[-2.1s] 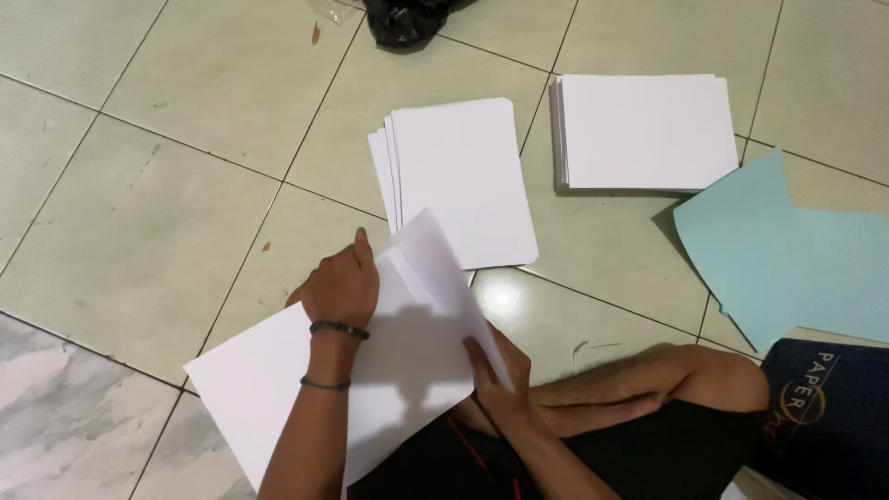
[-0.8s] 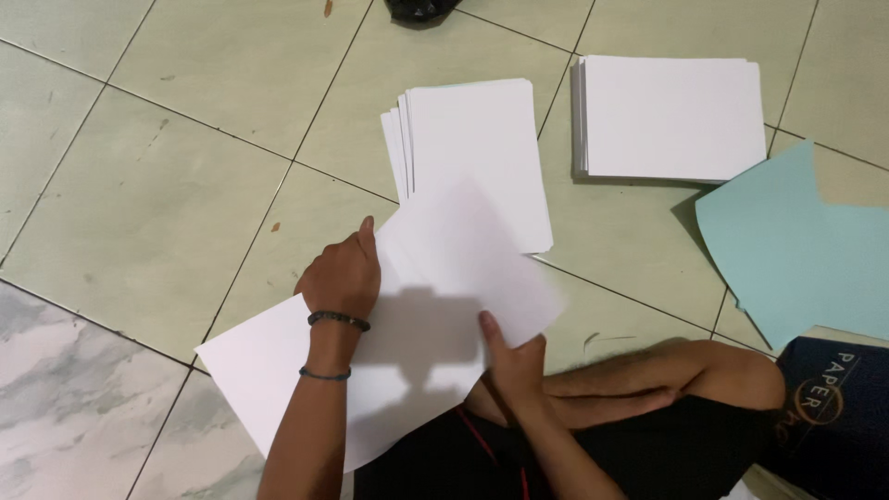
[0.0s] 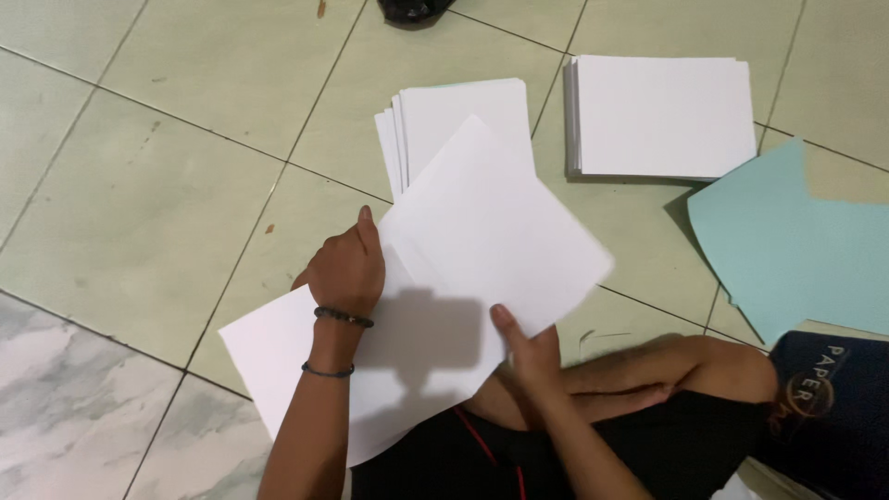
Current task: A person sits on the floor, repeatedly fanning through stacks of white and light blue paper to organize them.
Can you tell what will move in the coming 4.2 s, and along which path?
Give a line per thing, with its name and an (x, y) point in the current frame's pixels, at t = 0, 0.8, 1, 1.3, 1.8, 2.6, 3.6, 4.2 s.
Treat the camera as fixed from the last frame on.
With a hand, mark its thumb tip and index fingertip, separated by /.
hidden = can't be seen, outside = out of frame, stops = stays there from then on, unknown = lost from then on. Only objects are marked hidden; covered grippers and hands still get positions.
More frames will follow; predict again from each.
left hand: (367, 222)/(377, 260) (372, 222)/(370, 270) (366, 220)/(374, 241) (371, 221)/(375, 237) (374, 223)/(379, 235) (367, 226)/(368, 260) (379, 225)/(370, 261) (395, 228)/(381, 265)
right hand: (494, 319)/(519, 304) (492, 337)/(494, 320) (502, 320)/(509, 309) (513, 309)/(511, 299) (539, 290)/(534, 286) (487, 317)/(502, 306) (474, 334)/(484, 313) (517, 298)/(522, 305)

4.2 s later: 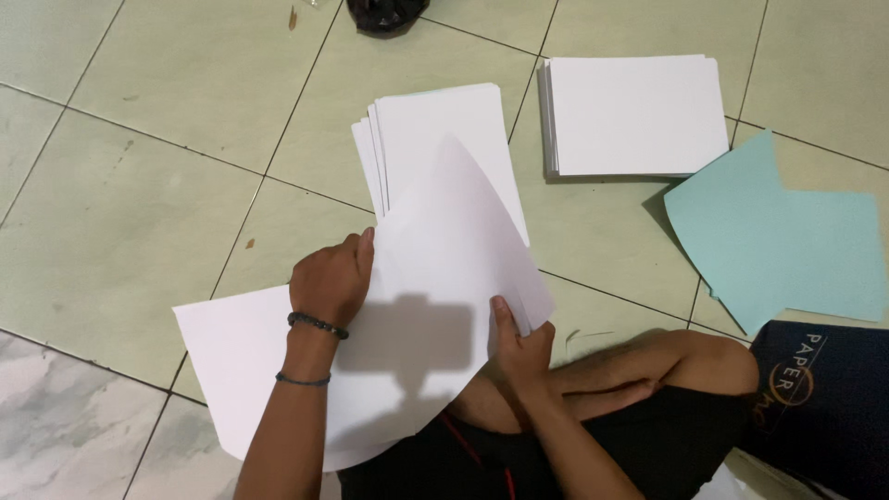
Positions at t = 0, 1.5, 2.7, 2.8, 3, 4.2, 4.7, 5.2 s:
large fanned stack of white paper: (368, 331) (419, 356) (409, 355) stops
left hand: (370, 242)/(359, 279) (414, 292)/(403, 314) (419, 286)/(402, 311) stops
right hand: (496, 305)/(503, 311) (635, 427)/(570, 380) (617, 378)/(605, 307) (617, 384)/(590, 353) (625, 402)/(593, 359) (606, 399)/(585, 356) (604, 385)/(579, 350) (601, 379)/(580, 328)

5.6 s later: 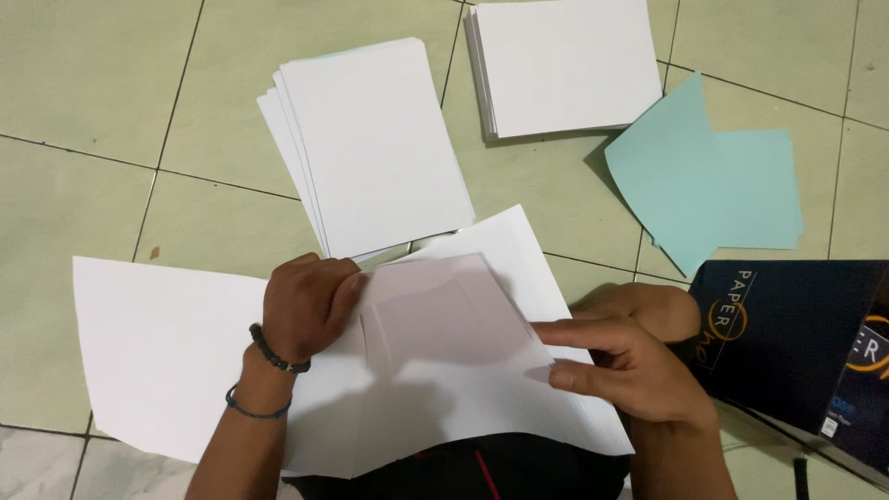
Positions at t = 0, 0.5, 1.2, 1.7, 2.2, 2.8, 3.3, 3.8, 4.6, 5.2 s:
right hand: (553, 388)/(526, 342) (555, 363)/(528, 331) (548, 373)/(538, 294) (545, 392)/(524, 338) (549, 363)/(530, 297) (542, 372)/(531, 290) (539, 395)/(517, 338) (541, 364)/(524, 295) (536, 364)/(514, 316) (533, 390)/(513, 333)

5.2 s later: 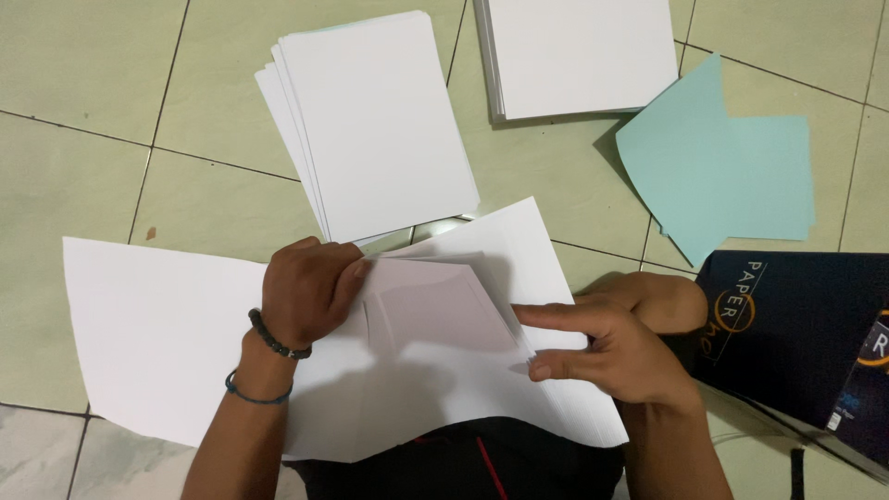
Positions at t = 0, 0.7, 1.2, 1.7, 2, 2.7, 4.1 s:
large fanned stack of white paper: (344, 353) (344, 352) (338, 349) (313, 349) (309, 350) (323, 359) (266, 354)
thin batch of white paper: hidden hidden (532, 258) (464, 233) (475, 243) (499, 260) (705, 177)
left hand: (363, 263)/(352, 294) (364, 263)/(352, 292) (368, 267)/(342, 293) (365, 255)/(381, 219) (355, 267)/(369, 267) (345, 267)/(351, 290) (525, 217)/(517, 224)
right hand: (538, 381)/(519, 323) (533, 374)/(509, 317) (541, 319)/(535, 232) (472, 364)/(460, 313) (490, 350)/(463, 339) (497, 351)/(488, 327) (702, 240)/(731, 226)

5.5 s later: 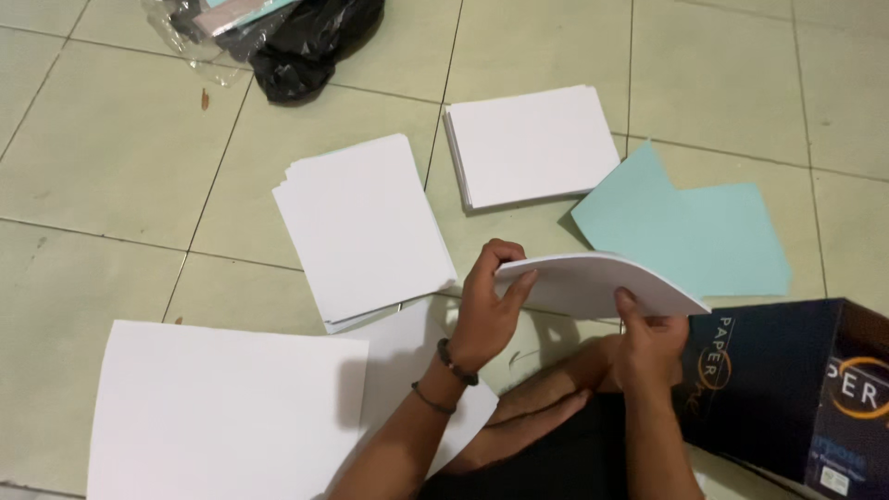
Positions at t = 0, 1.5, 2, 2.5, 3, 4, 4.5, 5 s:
thin batch of white paper: (594, 285) (477, 287) (429, 302) (505, 272) (603, 283) (443, 253) (333, 222) (327, 233)
light blue paper sheet: hidden (658, 227) (662, 208) (683, 291) (613, 224) hidden hidden hidden
left hand: (531, 275)/(523, 272) (417, 312)/(420, 291) (413, 318)/(419, 298) (427, 296)/(435, 274) (497, 289)/(505, 292) (419, 258)/(394, 251) (233, 324)/(203, 299) (313, 304)/(322, 290)
right hand: (622, 307)/(648, 294) (592, 250)/(625, 213) (681, 226)/(685, 226) (714, 303)/(709, 347) (618, 298)/(648, 272) (567, 310)/(564, 286) (431, 261)/(432, 251) (429, 262)/(439, 256)

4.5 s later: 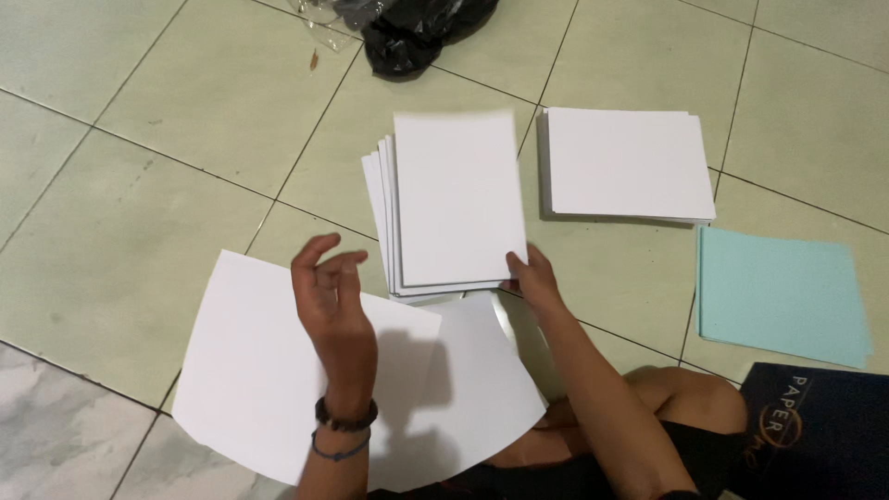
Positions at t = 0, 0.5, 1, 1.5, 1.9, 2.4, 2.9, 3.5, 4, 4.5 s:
large fanned stack of white paper: (333, 378) (333, 378) (349, 369) (391, 363) (391, 341) (389, 339) (397, 350) (392, 363) stops
left hand: (347, 275)/(327, 245) (409, 273)/(416, 261) (415, 305)/(398, 326) (406, 279)/(395, 322) (366, 251)/(360, 299) (375, 258)/(369, 302) (374, 270)/(370, 311) (402, 291)/(388, 330) (401, 292)/(395, 329) (401, 291)/(383, 330)
right hand: (508, 256)/(508, 248) (504, 258)/(511, 253) (496, 328)/(503, 344) (546, 366)/(531, 365) (504, 388)/(511, 357) (525, 364)/(538, 349) (598, 386)/(586, 370) (577, 459)/(548, 404) (574, 458)/(547, 412) (574, 427)/(552, 402)

